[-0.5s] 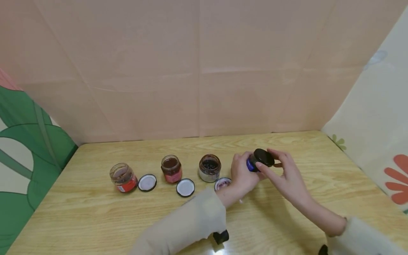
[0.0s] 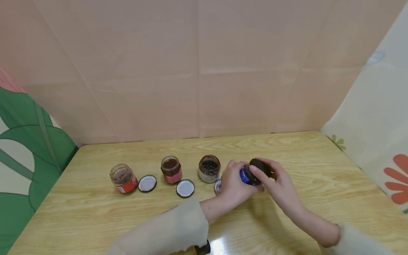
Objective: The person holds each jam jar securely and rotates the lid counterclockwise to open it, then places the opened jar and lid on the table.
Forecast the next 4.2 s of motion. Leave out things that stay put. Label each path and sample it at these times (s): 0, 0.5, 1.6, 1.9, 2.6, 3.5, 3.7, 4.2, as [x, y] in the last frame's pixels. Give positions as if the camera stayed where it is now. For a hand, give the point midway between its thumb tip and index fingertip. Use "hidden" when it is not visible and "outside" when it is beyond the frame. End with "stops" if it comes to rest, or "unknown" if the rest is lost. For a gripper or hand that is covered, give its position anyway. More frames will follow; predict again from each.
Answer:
blue-labeled glass jam jar: [249, 175] [244, 177] [240, 176] [239, 178] [244, 194] [241, 188] [239, 185] [232, 179]
black jar lid with white underside: [260, 168] [255, 170] [251, 167] [249, 168] [255, 180] [259, 164] stops
left hand: [267, 178] [261, 181] [256, 178] [257, 180] [264, 195] [258, 194] [255, 191] [249, 184]
right hand: [263, 163] [256, 166] [247, 163] [244, 165] [246, 181] [258, 157] [260, 155] [263, 155]

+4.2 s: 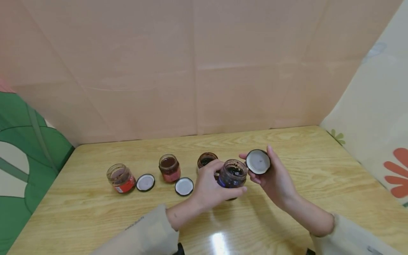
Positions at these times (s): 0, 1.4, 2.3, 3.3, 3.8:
blue-labeled glass jam jar: [231, 177] [234, 153] [244, 152] [245, 156] [245, 158]
black jar lid with white underside: [258, 161] [263, 173] [257, 181] stops
left hand: [248, 181] [248, 152] [257, 151] [258, 155] [258, 157]
right hand: [262, 152] [269, 164] [271, 175] [273, 180] [274, 181]

